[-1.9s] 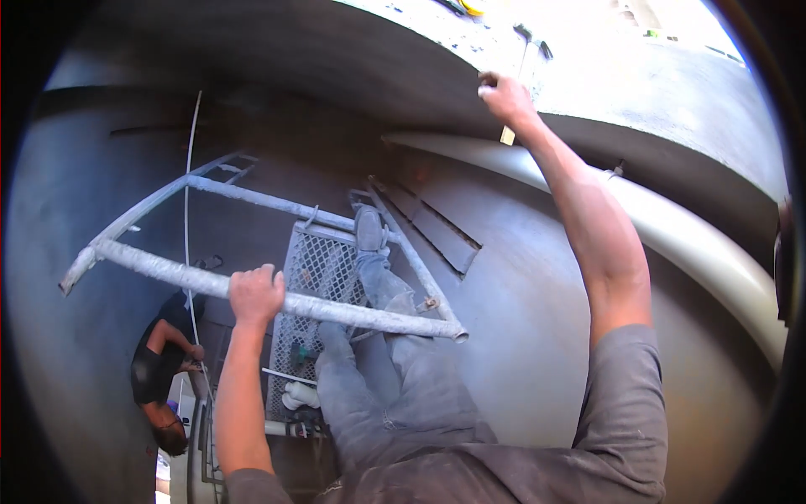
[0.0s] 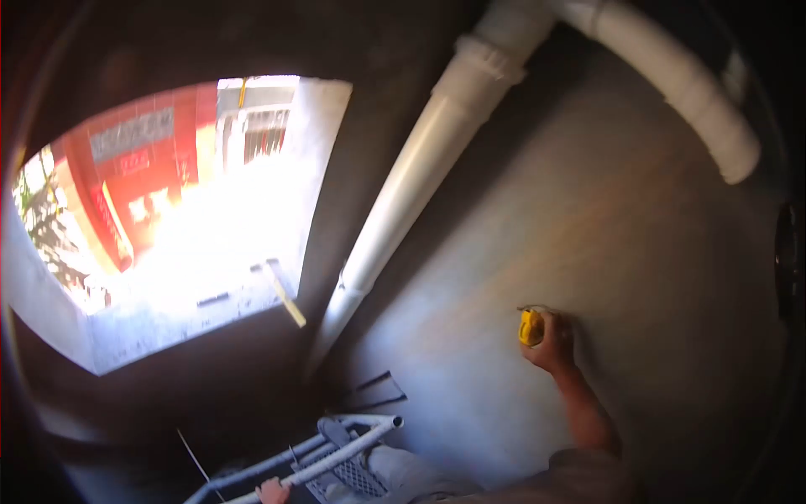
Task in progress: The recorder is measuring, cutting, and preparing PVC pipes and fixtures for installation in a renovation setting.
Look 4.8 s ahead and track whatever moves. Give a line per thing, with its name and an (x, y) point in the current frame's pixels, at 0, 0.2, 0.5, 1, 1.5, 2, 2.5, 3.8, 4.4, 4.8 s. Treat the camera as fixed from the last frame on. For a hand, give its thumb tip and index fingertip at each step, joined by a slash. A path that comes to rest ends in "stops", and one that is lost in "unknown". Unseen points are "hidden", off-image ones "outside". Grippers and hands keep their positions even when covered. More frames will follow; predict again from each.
yellow tape measure: (530, 328) (580, 321) (590, 317) (599, 318) (576, 376) (576, 413) (592, 401) (613, 423) (643, 400) (695, 318)
left hand: (290, 475)/(279, 473) (294, 490)/(285, 476) (289, 489)/(270, 476) (361, 450)/(349, 439) (557, 383)/(541, 354) (561, 394)/(549, 389) (581, 370)/(573, 358) (739, 161)/(713, 163) stops
right hand: (522, 338)/(537, 313) (570, 331)/(588, 305) (583, 328)/(595, 301) (582, 329)/(597, 306) (546, 405)/(563, 358) (558, 438)/(557, 393) (578, 373)/(555, 375) (613, 398)/(592, 401) (642, 375)/(623, 375) (680, 288)/(668, 285)

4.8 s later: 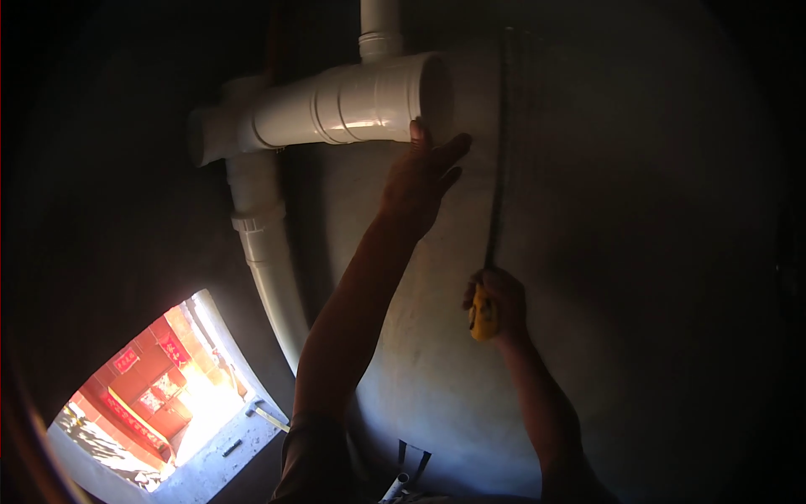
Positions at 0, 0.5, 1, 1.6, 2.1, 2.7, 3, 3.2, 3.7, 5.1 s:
yellow tape measure: (484, 314) (436, 287) (437, 337) (434, 265) (427, 243) stops
left hand: (413, 127)/(442, 133) (442, 141)/(452, 135) (431, 143)/(440, 139) (397, 118)/(434, 125) stops
right hand: (489, 277)/(476, 283) (438, 243)/(425, 251) (438, 301)/(429, 309) (437, 221)/(427, 231) (433, 195)/(421, 206) (436, 195)/(425, 206) stops

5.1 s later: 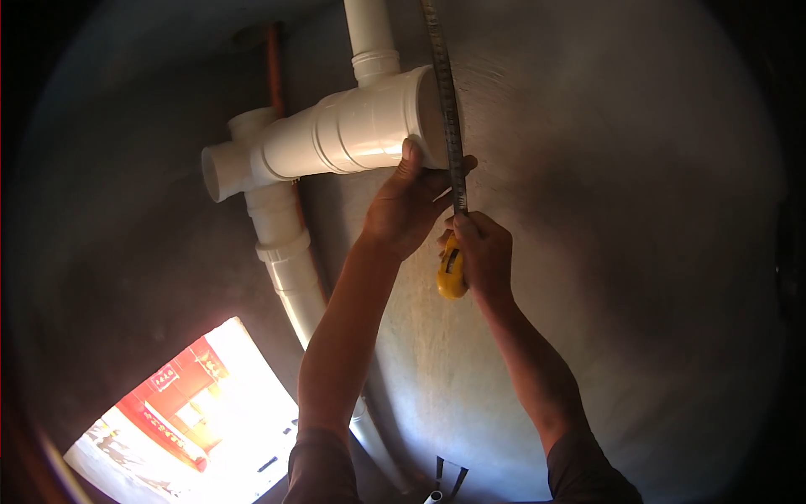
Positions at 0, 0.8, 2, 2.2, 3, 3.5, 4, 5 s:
yellow tape measure: (452, 268) (455, 268) (453, 268) (455, 269) (454, 268) (458, 272) (521, 387) outside
left hand: (399, 142)/(449, 144) (400, 140)/(450, 143) (401, 141)/(451, 146) (402, 142)/(452, 146) (402, 141)/(450, 144) (404, 143)/(449, 142) (393, 149)/(455, 154) (546, 270)/(542, 250)
right hand: (458, 217)/(447, 229) (462, 219)/(449, 227) (460, 218)/(448, 227) (461, 219)/(449, 228) (460, 218)/(452, 228) (463, 222)/(453, 231) (526, 350)/(513, 355) outside

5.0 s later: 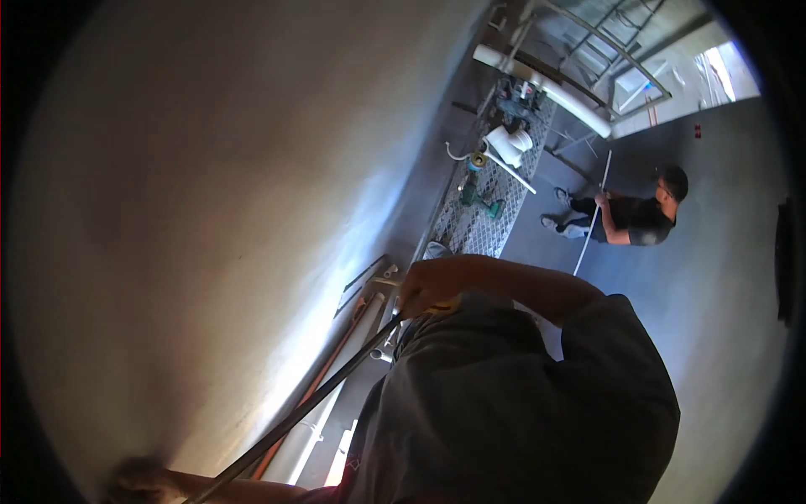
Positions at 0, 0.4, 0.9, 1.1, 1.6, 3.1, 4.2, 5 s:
yellow tape measure: (441, 306) (523, 302) (556, 343) (557, 330) (581, 319) (587, 250) (553, 223) (556, 211)
left hand: (106, 459)/(97, 471) (111, 479)/(98, 486) (115, 480)/(100, 488) (118, 401)/(92, 433) (284, 112)/(271, 87) (460, 87)/(465, 72) (526, 185)/(527, 182) (516, 184)/(520, 185)
right hand: (407, 320)/(403, 317) (499, 298)/(500, 300) (553, 317)/(548, 328) (555, 303)/(550, 315) (579, 294)/(576, 303) (582, 228)/(578, 236) (553, 211)/(549, 219) (556, 197)/(552, 204)

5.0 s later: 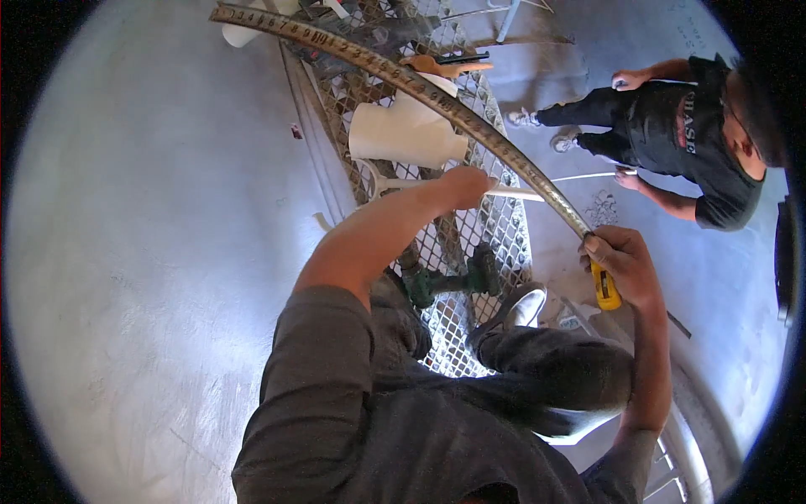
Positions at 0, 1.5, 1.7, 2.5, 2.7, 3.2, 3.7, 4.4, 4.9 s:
yellow tape measure: (604, 286) (673, 268) (647, 257) (638, 246) (636, 244) (623, 245) (639, 248) stops
white PVC pipe hanger rod with clamp: (428, 186) (367, 211) (371, 223) (384, 239) (382, 240) (376, 252) (396, 247) (391, 232) (379, 231)
left hand: (477, 192)/(487, 185) (408, 199)/(402, 211) (426, 202)/(418, 220) (440, 235)/(437, 244) (437, 237)/(433, 247) (431, 248)/(424, 251) (450, 247)/(435, 248) (432, 239)/(415, 243) (424, 241)/(414, 231)
right hand: (587, 240)/(585, 257) (634, 248)/(640, 252) (598, 244)/(614, 249) (584, 232)/(605, 244) (581, 232)/(603, 245) (579, 242)/(600, 251) (586, 241)/(606, 246) (578, 233)/(596, 242) (586, 227)/(604, 237)

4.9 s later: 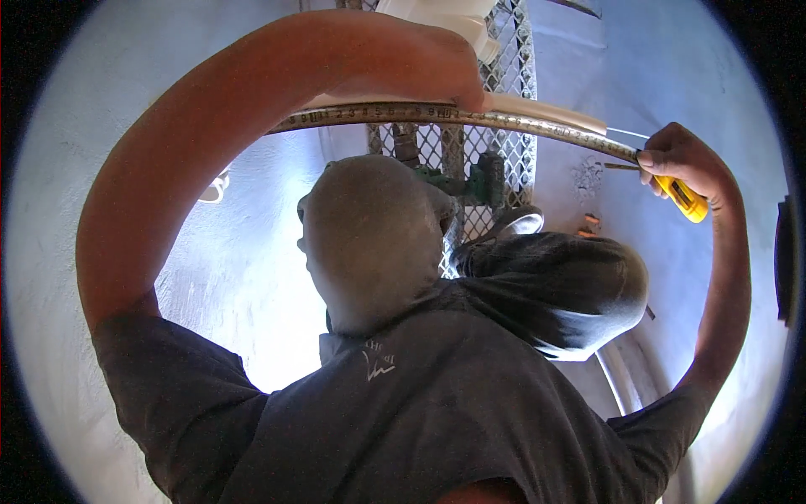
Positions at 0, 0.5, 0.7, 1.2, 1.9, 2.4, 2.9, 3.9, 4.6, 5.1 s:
white PVC pipe hanger rod with clamp: (403, 102) (398, 109) (396, 111) (390, 121) (390, 123) (392, 123) (394, 123) (385, 127) stops
left hand: (490, 109)/(460, 103) (490, 123)/(462, 120) (483, 119)/(460, 117) (465, 124)/(451, 130) (465, 129)/(452, 138) (468, 132)/(455, 137) (469, 131)/(457, 135) (454, 130)/(453, 139) (453, 133)/(458, 129) (450, 137)/(453, 134)
right hand: (640, 158)/(650, 175) (641, 154)/(652, 167) (643, 159)/(653, 175) (640, 157)/(650, 152) (643, 162)/(650, 155) (641, 162)/(650, 154) (643, 163)/(651, 155) (642, 155)/(651, 164) (644, 158)/(653, 151) (642, 160)/(650, 151)

